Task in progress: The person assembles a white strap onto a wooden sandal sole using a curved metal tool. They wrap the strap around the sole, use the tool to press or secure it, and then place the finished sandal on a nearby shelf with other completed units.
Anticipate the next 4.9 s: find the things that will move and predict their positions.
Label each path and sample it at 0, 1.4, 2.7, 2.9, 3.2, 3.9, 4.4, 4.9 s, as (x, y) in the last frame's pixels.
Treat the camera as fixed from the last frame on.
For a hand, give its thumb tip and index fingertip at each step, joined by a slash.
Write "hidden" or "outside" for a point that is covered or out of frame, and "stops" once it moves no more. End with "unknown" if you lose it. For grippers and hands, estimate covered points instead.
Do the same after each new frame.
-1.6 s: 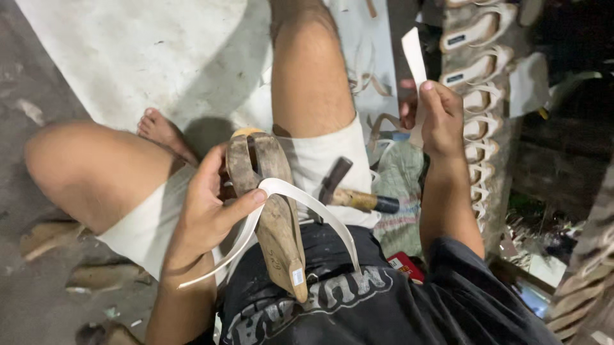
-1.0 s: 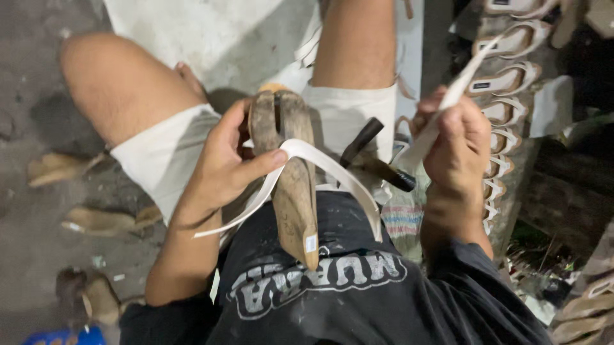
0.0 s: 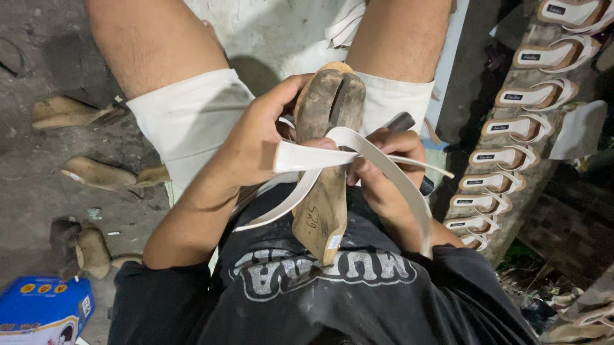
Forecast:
wooden shoe last: (324, 168) (335, 179) (333, 191) (331, 192) (330, 188) (333, 198) (332, 199) (351, 168)
tan sandal sole with white insole: (321, 71) (339, 87) (345, 99) (342, 100) (325, 98) (324, 127) (328, 120) (369, 68)
long curved white strap: (341, 136) (347, 141) (349, 147) (342, 149) (331, 154) (315, 176) (328, 169) (365, 120)
short white strap: (341, 158) (329, 153) (330, 159) (327, 159) (348, 161) (344, 174) (310, 176) (342, 128)
left hand: (333, 150)/(335, 82) (317, 144)/(332, 101) (303, 144)/(301, 128) (321, 161)/(318, 128) (338, 184)/(346, 126) (335, 194)/(334, 136) (345, 194)/(348, 130) (329, 160)/(309, 163)
right hand: (364, 162)/(377, 145) (371, 141)/(378, 139) (377, 151)/(389, 149) (369, 154)/(383, 155) (367, 159)/(376, 153) (365, 146)/(368, 134) (355, 173)/(340, 150) (405, 158)/(400, 159)

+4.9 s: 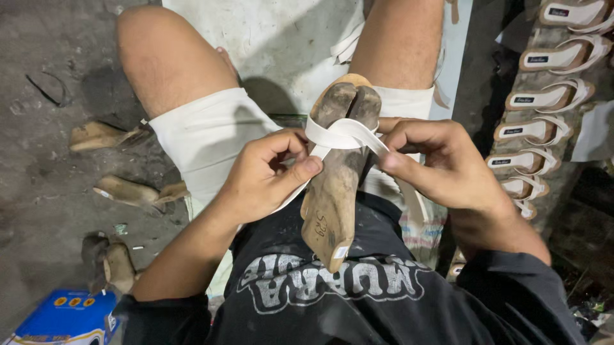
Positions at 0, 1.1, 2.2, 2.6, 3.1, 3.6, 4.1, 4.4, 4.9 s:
wooden shoe last: (338, 174) (325, 179) (278, 195) (284, 219) (329, 197) (365, 179) (380, 190) (380, 184) (359, 243)
tan sandal sole with white insole: (345, 80) (326, 92) (260, 142) (256, 176) (269, 299) (395, 92) (371, 146) (369, 152) (417, 217)
long curved white strap: (347, 128) (334, 144) (285, 183) (301, 221) (345, 272) (349, 165) (371, 170) (369, 181) (375, 223)
short white strap: (326, 137) (308, 149) (271, 159) (278, 193) (318, 305) (362, 141) (399, 141) (395, 150) (460, 230)
left hand: (315, 168)/(299, 172) (326, 167)/(316, 101) (241, 203)/(291, 148) (247, 213)/(300, 173) (279, 270)/(329, 250) (359, 194)/(326, 151) (337, 165)/(344, 170) (340, 169)/(350, 169) (375, 258)/(399, 253)
right hand: (388, 162)/(386, 163) (355, 169)/(357, 174) (341, 173)/(334, 178) (336, 200)/(333, 197) (319, 265)/(293, 256) (380, 108)/(377, 110) (433, 98)/(418, 114) (433, 116)/(420, 123) (567, 215)/(501, 202)

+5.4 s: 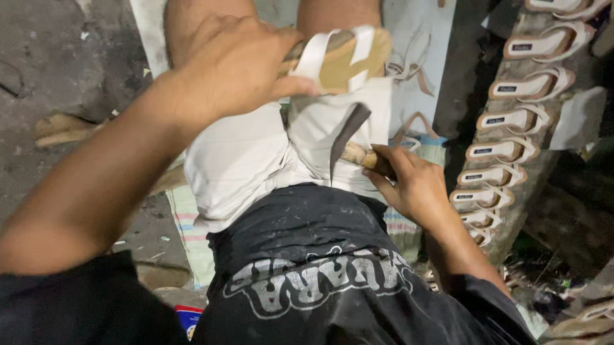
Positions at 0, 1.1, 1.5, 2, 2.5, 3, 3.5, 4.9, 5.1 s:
wooden shoe last: (302, 53) (300, 21) (284, 14) (280, 6) (275, 16) (289, 11) (291, 16) (182, 46) (174, 44)
tan sandal sole with white insole: (331, 65) (317, 44) (300, 42) (298, 31) (298, 43) (306, 43) (310, 47) (297, 53) (293, 50)
long curved white strap: (311, 59) (330, 37) (316, 36) (320, 19) (316, 40) (327, 39) (326, 44) hidden hidden
short white strap: (363, 46) (387, 16) (372, 17) (369, 10) (364, 26) (377, 25) (380, 32) (336, 27) (328, 27)
cobbler's hammer with curved metal head: (357, 153) (388, 114) (491, 285) (355, 78) (428, 127) (411, 163) (391, 92) (586, 166) (394, 82)
left hand: (312, 95)/(292, 48) (281, 36)/(248, 2) (265, 30)/(233, 13) (267, 23)/(238, 5) (275, 29)/(246, 7) (278, 31)/(250, 9) (285, 40)/(256, 4) (311, 70)/(312, 3) (309, 79)/outside
right hand: (369, 171)/(380, 142) (403, 137)/(373, 131) (374, 172)/(381, 169) (368, 114)/(367, 125) (395, 102)/(391, 121) (356, 120)/(357, 127) (399, 104)/(371, 112) (510, 138)/(436, 130) (410, 92)/(369, 119)

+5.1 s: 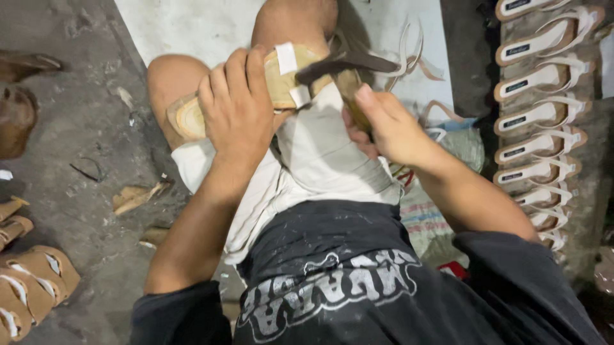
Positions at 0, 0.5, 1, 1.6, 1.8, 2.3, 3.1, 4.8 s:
wooden shoe last: (175, 113) (172, 113) (170, 116) (261, 114) (263, 120) (297, 168) (316, 189) (316, 189)
tan sandal sole with white insole: (264, 86) (257, 84) (254, 83) (198, 58) (202, 20) (203, 85) (292, 91) outside
long curved white strap: hidden hidden hidden (255, 98) (245, 82) (142, 48) (248, 49) outside
short white strap: (286, 58) (269, 55) (264, 53) (209, 116) (240, 88) (167, 40) (257, 25) outside
cobbler's hammer with curved metal head: (351, 84) (406, 83) (430, 149) (375, 161) stops
left hand: (291, 103)/(259, 45) (288, 102)/(255, 40) (284, 106)/(255, 48) (220, 146)/(244, 52) (183, 119)/(265, 65) (62, 82)/(150, 28) (158, 59)/(247, 44) outside
right hand: (372, 87)/(352, 122) (377, 104)/(366, 131) (390, 154)/(363, 160) (341, 198)/(354, 130) (300, 192)/(304, 129) (343, 216)/(313, 176) (311, 159)/(302, 160) unknown

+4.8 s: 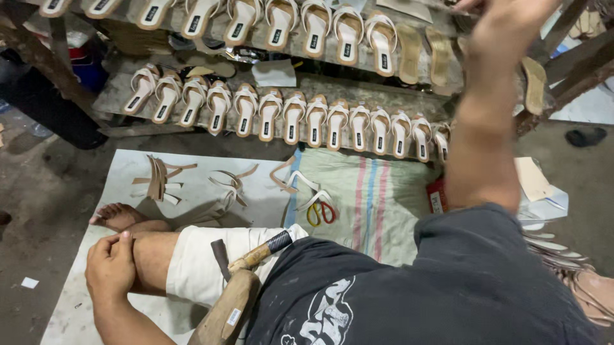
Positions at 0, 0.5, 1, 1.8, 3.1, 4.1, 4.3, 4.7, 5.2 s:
wooden shoe last: (226, 311) (226, 311) (226, 311) (248, 295) (254, 278) (261, 260) (257, 255) (245, 242) (245, 242)
left hand: (127, 233)/(121, 237) (131, 237)/(125, 240) (133, 235)/(128, 236) (133, 226)/(129, 231) (129, 229)/(131, 229) (70, 285)/(67, 281) (48, 308)/(42, 304) (53, 334)/(41, 329) (83, 329)/(72, 311)

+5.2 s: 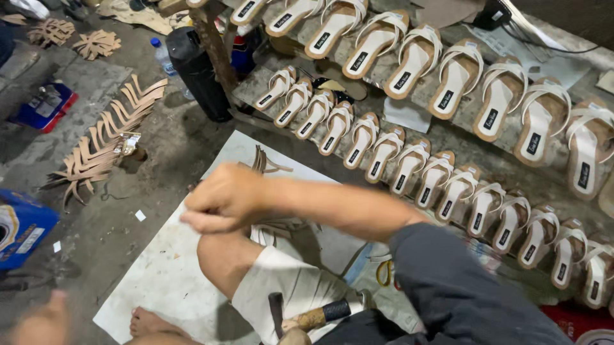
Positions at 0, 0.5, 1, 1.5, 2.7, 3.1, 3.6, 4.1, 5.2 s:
wooden shoe last: (295, 338) (295, 338) (295, 338) (295, 338) (295, 338) (295, 338) (295, 338) outside outside
left hand: (143, 303)/(144, 281) (142, 310)/(144, 290) (138, 327)/(145, 302) (136, 305)/(134, 327) (99, 307)/(114, 313) (102, 306)/(121, 310) (227, 337)/(225, 314) outside/(287, 324) outside
right hand: (194, 228)/(221, 220) (170, 305)/(190, 295) (167, 302)/(190, 291) (167, 298)/(190, 287) (168, 281)/(191, 270) (171, 281)/(195, 270) (225, 313)/(224, 307) (230, 307)/(236, 300) (275, 305)/(274, 305)

